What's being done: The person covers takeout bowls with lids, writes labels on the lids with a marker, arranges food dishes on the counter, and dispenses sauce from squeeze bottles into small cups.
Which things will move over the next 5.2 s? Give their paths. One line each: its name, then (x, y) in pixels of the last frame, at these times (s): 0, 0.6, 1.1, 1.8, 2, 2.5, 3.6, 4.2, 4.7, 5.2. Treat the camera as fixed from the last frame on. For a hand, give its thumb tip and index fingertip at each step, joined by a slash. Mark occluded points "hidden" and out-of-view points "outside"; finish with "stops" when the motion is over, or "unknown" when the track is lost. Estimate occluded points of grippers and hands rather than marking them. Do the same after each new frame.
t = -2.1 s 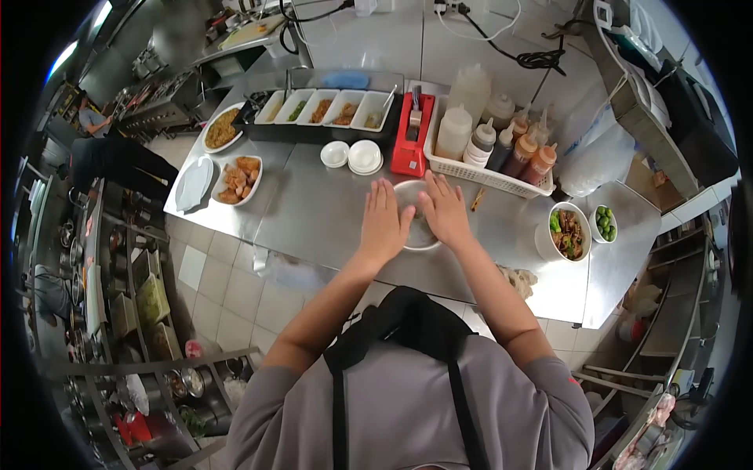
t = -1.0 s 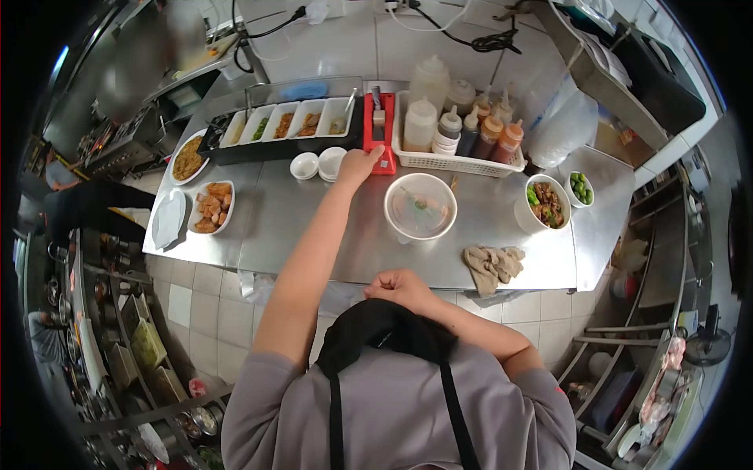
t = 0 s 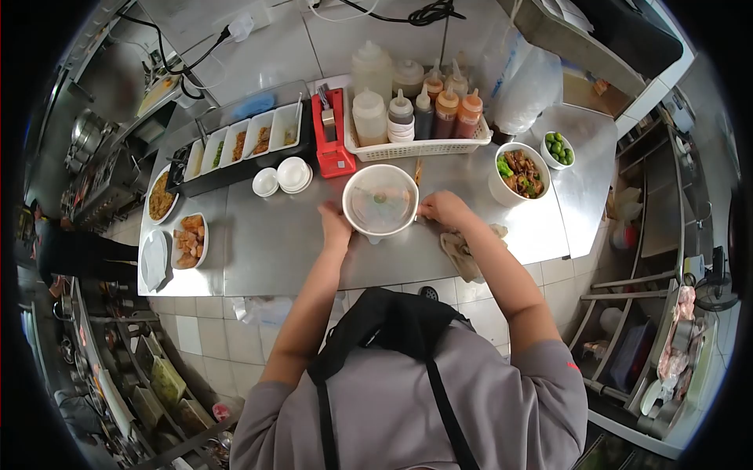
white takeout bowl with clear lid: (380, 201) (382, 206) (376, 210) (368, 209) (373, 206) (373, 206) (373, 206) (380, 211) (333, 231) (328, 224)
left hand: (349, 207)/(331, 197) (335, 196)/(357, 192) (351, 216)/(352, 222) (344, 214)/(325, 215) (308, 187)/(312, 193) (337, 155)/(330, 168) (334, 203)/(316, 193) (346, 205)/(348, 201) (319, 206)/(330, 207) (324, 219)/(300, 206)
right hand: (412, 214)/(426, 215) (407, 194)/(411, 201) (396, 178)/(392, 189) (324, 137)/(332, 139) (318, 165)/(327, 171) (329, 307)/(342, 311) (411, 215)/(425, 213) (413, 204)/(403, 205) (347, 234)/(348, 197) (319, 153)/(325, 126)

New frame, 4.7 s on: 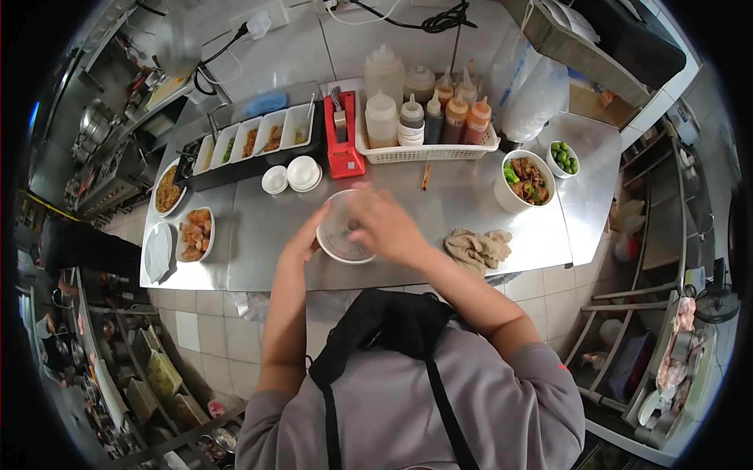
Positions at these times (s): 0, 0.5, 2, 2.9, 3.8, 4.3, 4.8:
white takeout bowl with clear lid: (344, 228) (358, 220) stops
marker pen: (337, 100) (337, 100) (419, 180) (370, 197) (380, 189) (384, 187) (400, 180)
left hand: (328, 204)/(338, 207) (333, 218)/(309, 204) (373, 278)/(366, 269) (365, 271)/(347, 265) stops
right hand: (356, 233)/(358, 195) (331, 152)/(338, 126) (413, 189)/(398, 166) (360, 213)/(362, 213) (368, 206)/(370, 206) (374, 203)/(376, 204) (384, 194)/(386, 196)

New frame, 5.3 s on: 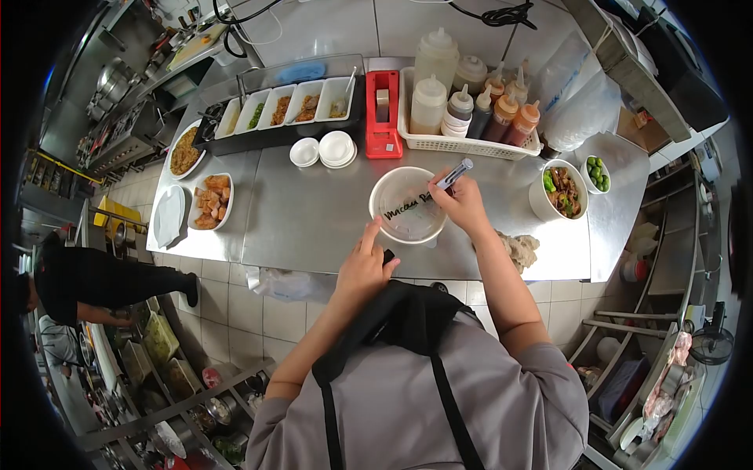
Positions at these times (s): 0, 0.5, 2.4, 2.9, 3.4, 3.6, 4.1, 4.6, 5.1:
white takeout bowl with clear lid: (407, 206) (407, 206) (407, 206) (407, 206) (407, 206) (407, 206) (407, 206) (386, 195) (343, 192)
clear round plastic lid: hidden hidden hidden hidden hidden hidden (599, 100) (634, 217) (557, 184)
marker pen: (452, 177) (454, 178) (380, 81) stops
left hand: (395, 265)/(378, 257) (395, 264)/(378, 257) (274, 275)/(268, 247) unknown

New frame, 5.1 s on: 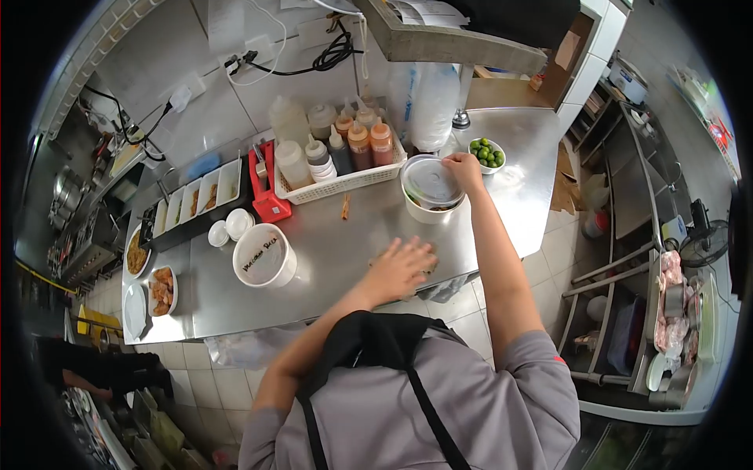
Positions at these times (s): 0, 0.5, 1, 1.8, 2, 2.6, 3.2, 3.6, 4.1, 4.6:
white takeout bowl of meat and greens: (432, 197) (391, 223) (377, 233) (367, 229) (367, 228) (384, 223) stops
clear round plastic lid: (432, 182) (390, 217) (377, 227) (367, 224) (367, 224) (385, 221) stops
beige cleaning rag: (412, 270) (323, 257) stops
left hand: (412, 276)/(419, 254) (361, 219)/(353, 198) (379, 265)/(389, 227) (401, 248)/(400, 229) (400, 248)/(400, 230) (372, 235)/(354, 208) (279, 242)/(269, 224) (241, 254)/(235, 240) (265, 201)/(263, 215) (260, 197)/(254, 193)
right hand: (443, 161)/(444, 161) (395, 188)/(392, 183) (378, 196)/(372, 192) (380, 198)/(376, 193) (383, 200)/(377, 194) (385, 200)/(394, 174) (268, 183)/(281, 181) (254, 182)/(260, 186) (271, 338)/(283, 342) (305, 303)/(319, 307)

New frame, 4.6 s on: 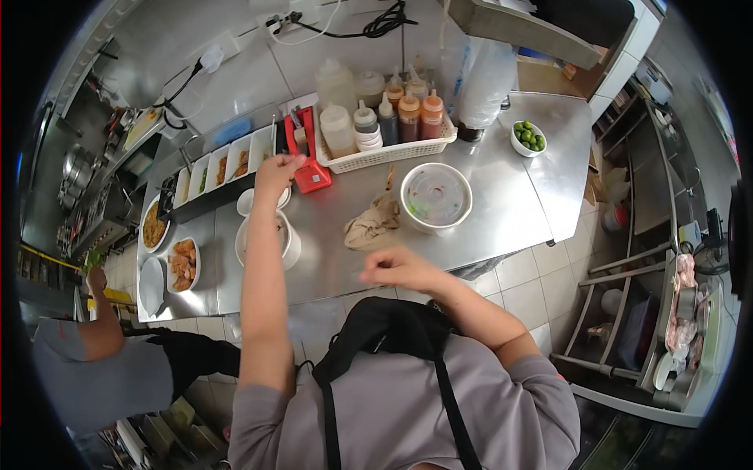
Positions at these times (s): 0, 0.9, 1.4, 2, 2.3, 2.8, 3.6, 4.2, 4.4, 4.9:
white takeout bowl of meat and greens: (435, 197) (435, 197) (450, 200) stops
clear round plastic lid: (435, 195) (435, 195) (450, 198) (453, 198) (454, 189) (452, 197) stops
left hand: (305, 163)/(296, 159) (404, 189)/(391, 182) (421, 177)/(417, 186) (435, 197)/(430, 202) (434, 196)/(424, 203) (437, 204)/(420, 216) (304, 243)/(310, 249) (292, 173)/(286, 191) (310, 172)/(300, 186) (318, 158)/(307, 152)
right hand: (364, 278)/(378, 282) (467, 216)/(481, 220) (479, 201)/(471, 204) (477, 190)/(482, 186) (450, 216)/(457, 192) (473, 178)/(475, 189) (303, 152)/(312, 154) (319, 323)/(334, 328) (317, 328)/(333, 331) (400, 284)/(414, 293)

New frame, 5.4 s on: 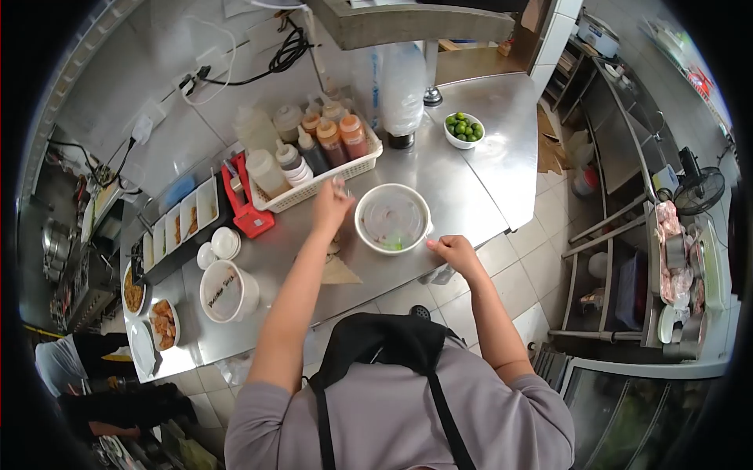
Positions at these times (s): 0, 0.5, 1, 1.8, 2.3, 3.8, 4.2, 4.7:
white takeout bowl of meat and greens: (392, 220) (392, 220) (400, 223) (398, 224) (390, 226) (359, 256) stops
clear round plastic lid: (392, 219) (392, 219) (401, 222) (398, 221) (390, 225) (330, 268) hidden hidden
marker pen: (231, 170) (231, 170) (231, 170) (231, 170) (231, 170) (231, 170) (248, 194) (285, 240)
left hand: (350, 197)/(341, 180) (353, 199)/(352, 204) (361, 199)/(371, 201) (355, 213)/(372, 217) (351, 218)/(366, 217) (287, 312)/(285, 299) (225, 358)/(208, 340) (241, 307)/(231, 293)
right hand: (428, 242)/(442, 257) (434, 233)/(447, 244) (429, 231)/(420, 231) (418, 214)/(405, 216) (404, 205)/(412, 215) (222, 185)/(232, 180) (224, 161)/(229, 159) (214, 294)/(206, 277)

